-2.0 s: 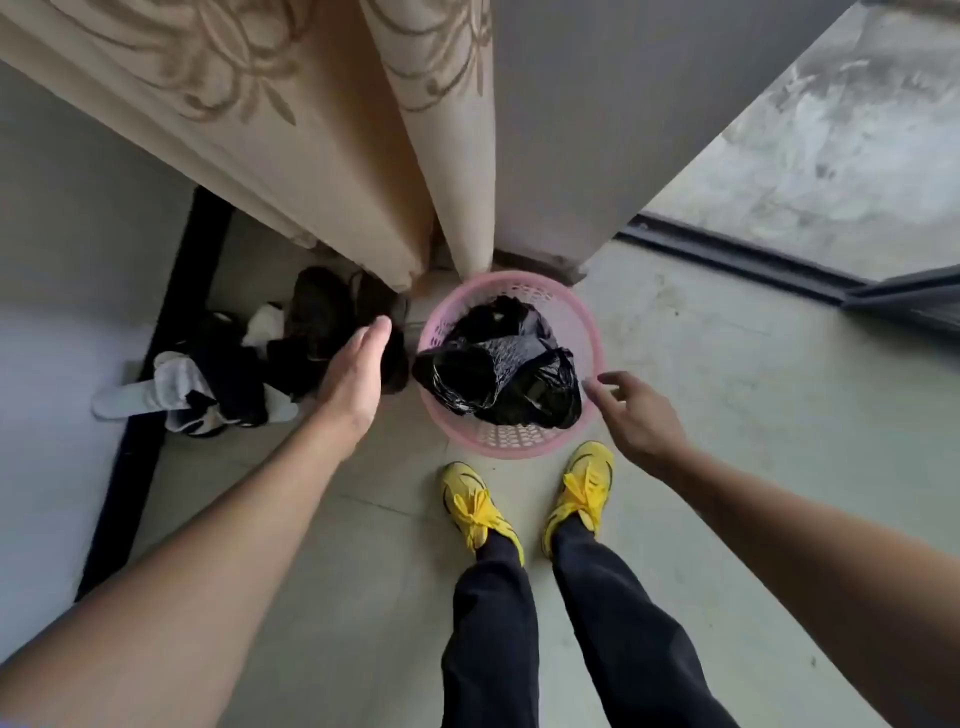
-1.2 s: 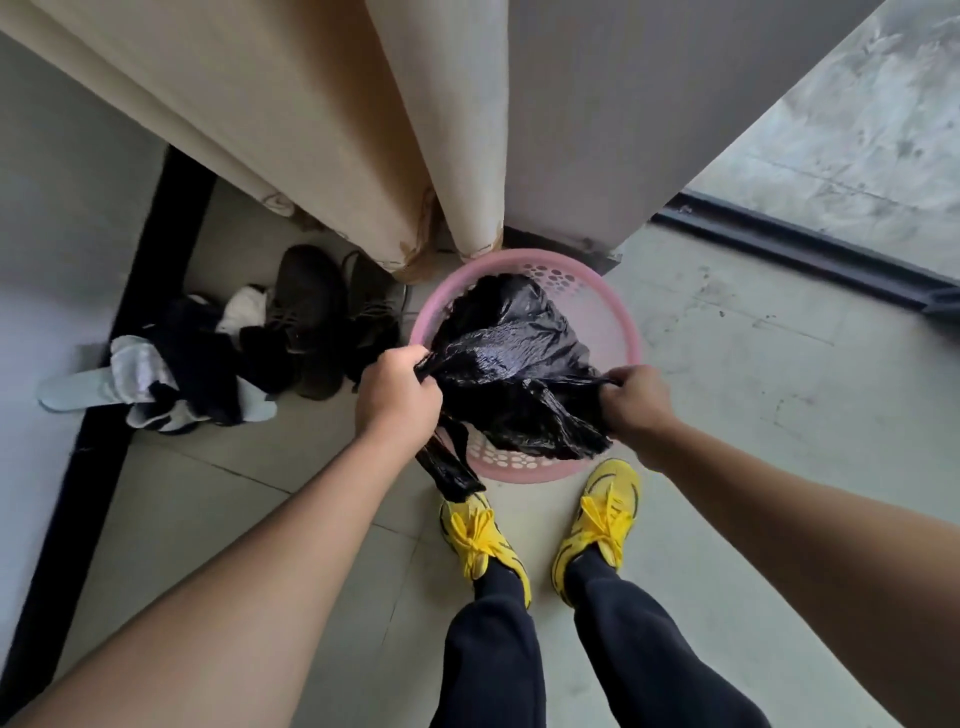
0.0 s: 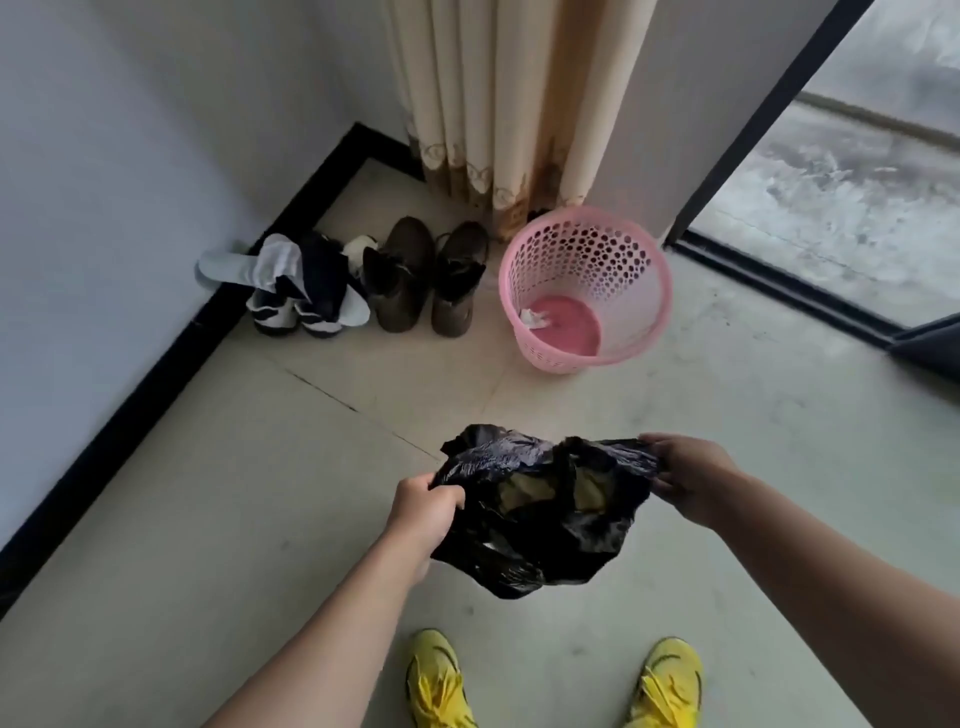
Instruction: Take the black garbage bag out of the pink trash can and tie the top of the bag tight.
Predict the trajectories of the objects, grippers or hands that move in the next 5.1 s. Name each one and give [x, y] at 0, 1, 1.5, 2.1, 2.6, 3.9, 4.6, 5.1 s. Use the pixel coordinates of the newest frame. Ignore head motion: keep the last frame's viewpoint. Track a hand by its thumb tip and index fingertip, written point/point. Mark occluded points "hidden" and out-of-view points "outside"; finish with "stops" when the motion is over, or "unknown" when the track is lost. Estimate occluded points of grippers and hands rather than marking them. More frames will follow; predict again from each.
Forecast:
black garbage bag: [537, 507] [537, 476] [544, 467] [531, 469] [539, 471] [549, 476] stops
left hand: [456, 507]/[452, 502] [482, 422]/[473, 434] [519, 459]/[510, 439] [485, 436]/[489, 428] [527, 445]/[532, 428] [533, 417]/[538, 420] [528, 447]/[529, 449] [526, 431]/[540, 438]
right hand: [648, 463]/[633, 442] [598, 420]/[615, 398] [599, 409]/[596, 412] [551, 450]/[551, 434] [567, 418]/[561, 415] [577, 418]/[569, 416] [569, 402]/[548, 409] [553, 406]/[561, 409]

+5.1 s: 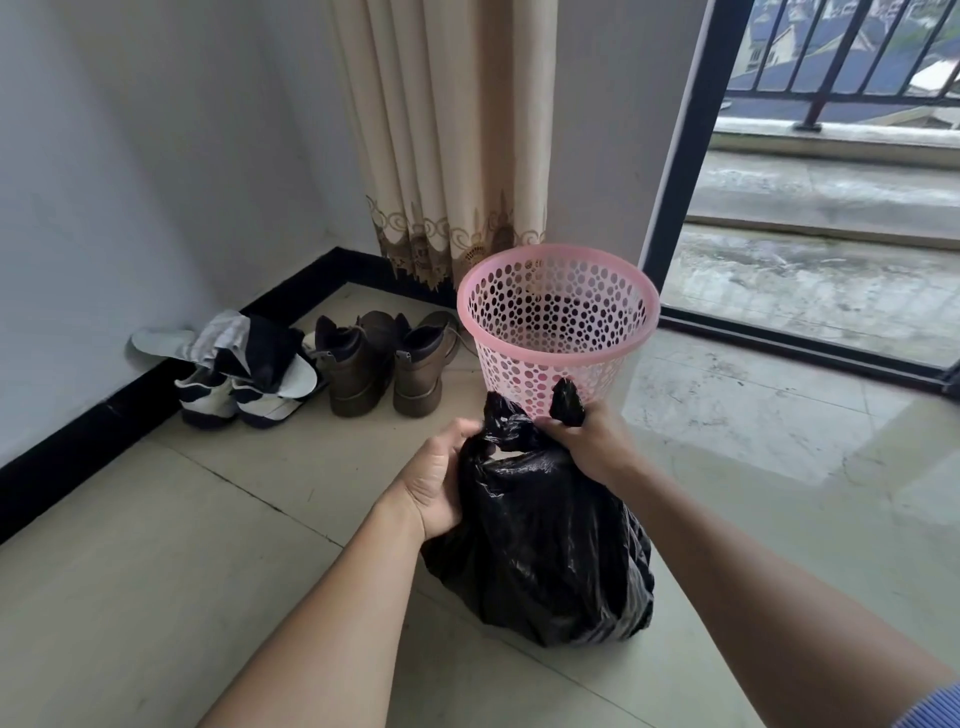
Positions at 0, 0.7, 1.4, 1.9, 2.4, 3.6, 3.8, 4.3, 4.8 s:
black garbage bag: [540, 537] [536, 539] [516, 537] [511, 532] [500, 533] [510, 562] [507, 557] [495, 543] [525, 578]
left hand: [494, 429]/[517, 447] [480, 450]/[479, 447] [430, 443]/[426, 464] [488, 494]/[467, 493] [480, 478]/[466, 487] [410, 431]/[416, 429] [499, 481]/[510, 465] [490, 470]/[488, 467] [522, 487]/[521, 480]
right hand: [534, 417]/[548, 429] [539, 411]/[546, 419] [674, 434]/[673, 437] [611, 342]/[578, 386] [532, 407]/[518, 437] [528, 460]/[530, 472] [527, 424]/[530, 446] [527, 464]/[531, 445] [559, 440]/[557, 442]

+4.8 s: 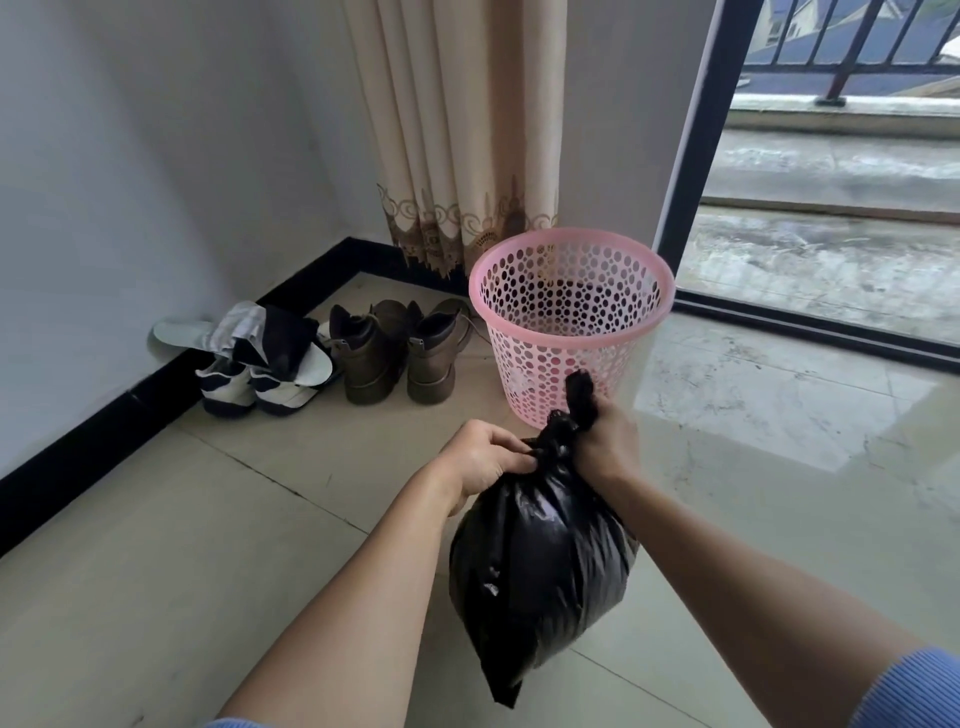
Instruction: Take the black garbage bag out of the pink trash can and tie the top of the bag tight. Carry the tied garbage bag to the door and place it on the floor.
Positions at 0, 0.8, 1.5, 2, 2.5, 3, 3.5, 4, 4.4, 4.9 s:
black garbage bag: [540, 558] [545, 581] [525, 573] [520, 568] [514, 566] [521, 565] outside hidden hidden hidden
left hand: [537, 469]/[535, 462] [522, 504]/[531, 487] [492, 481]/[507, 466] [488, 471]/[486, 466] [410, 469]/[412, 464] [402, 596]/[410, 592] [466, 613]/[488, 609] unknown
right hand: [573, 424]/[571, 425] [585, 417]/[571, 448] [557, 425]/[551, 442] [582, 435]/[584, 437] [505, 423]/[524, 442] [534, 565]/[549, 534] [760, 635]/[797, 625] unknown

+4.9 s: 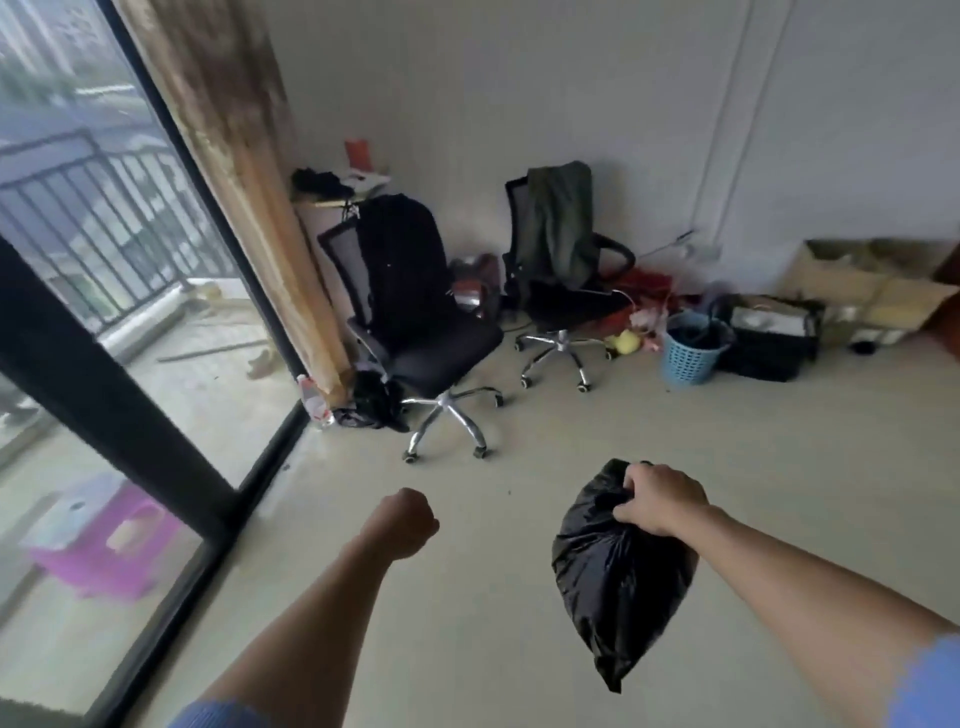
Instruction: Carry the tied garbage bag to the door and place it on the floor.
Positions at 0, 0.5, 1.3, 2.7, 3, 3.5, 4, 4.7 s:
black garbage bag: [622, 573] [816, 436] outside outside outside outside outside outside
left hand: [429, 522]/[426, 525] [652, 350]/[650, 351] outside outside outside outside outside outside
right hand: [612, 512]/[622, 490] [845, 393]/[862, 391] outside outside outside outside outside outside

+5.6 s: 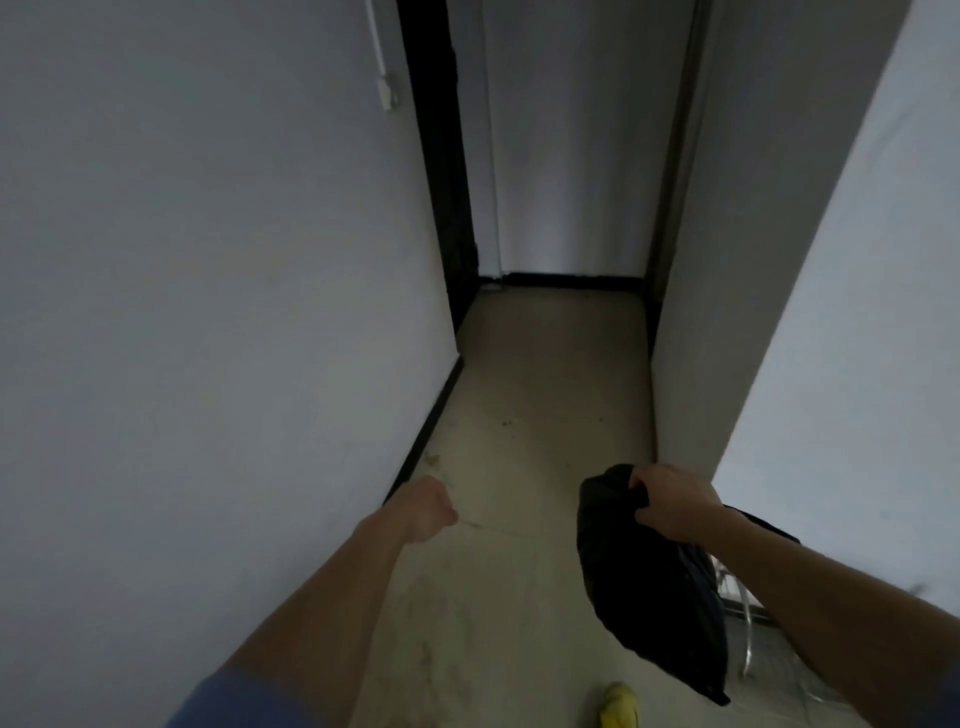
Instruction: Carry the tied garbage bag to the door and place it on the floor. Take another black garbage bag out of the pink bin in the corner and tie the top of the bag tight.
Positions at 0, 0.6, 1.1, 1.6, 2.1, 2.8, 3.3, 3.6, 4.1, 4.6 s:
black garbage bag: [650, 582] [555, 358] [521, 287] [501, 275] [479, 319] [474, 351] [479, 345] [479, 345] hidden hidden
left hand: [459, 515]/[451, 521] [459, 339]/[454, 343] [452, 283]/[450, 288] [457, 277]/[456, 282] [462, 321]/[462, 325] [474, 363]/[473, 367] [479, 310]/[479, 315] [483, 310]/[481, 318] [496, 358]/[495, 369] [559, 506]/[564, 523]
right hand: [636, 513]/[629, 487] [550, 335]/[547, 328] [518, 276]/[515, 273] [495, 269]/[491, 269] [482, 313]/[479, 311] [484, 346]/[479, 346] [485, 300]/[484, 304] [474, 290]/[471, 296] [446, 332]/[440, 340] [420, 483]/[406, 502]

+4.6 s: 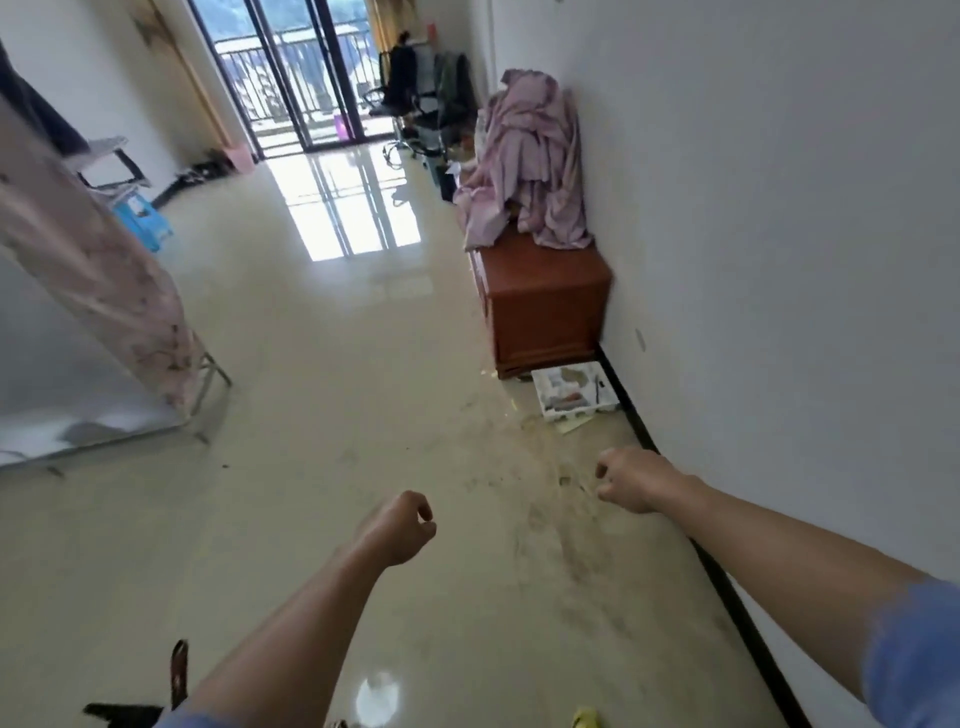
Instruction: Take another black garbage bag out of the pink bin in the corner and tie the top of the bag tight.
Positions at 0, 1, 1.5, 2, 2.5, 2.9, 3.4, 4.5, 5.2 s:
left hand: [433, 524]/[428, 521] [84, 381]/[87, 388] outside outside outside outside outside outside outside
right hand: [596, 489]/[599, 476] [192, 323]/[197, 321] [13, 333]/[15, 334] outside outside outside outside outside outside

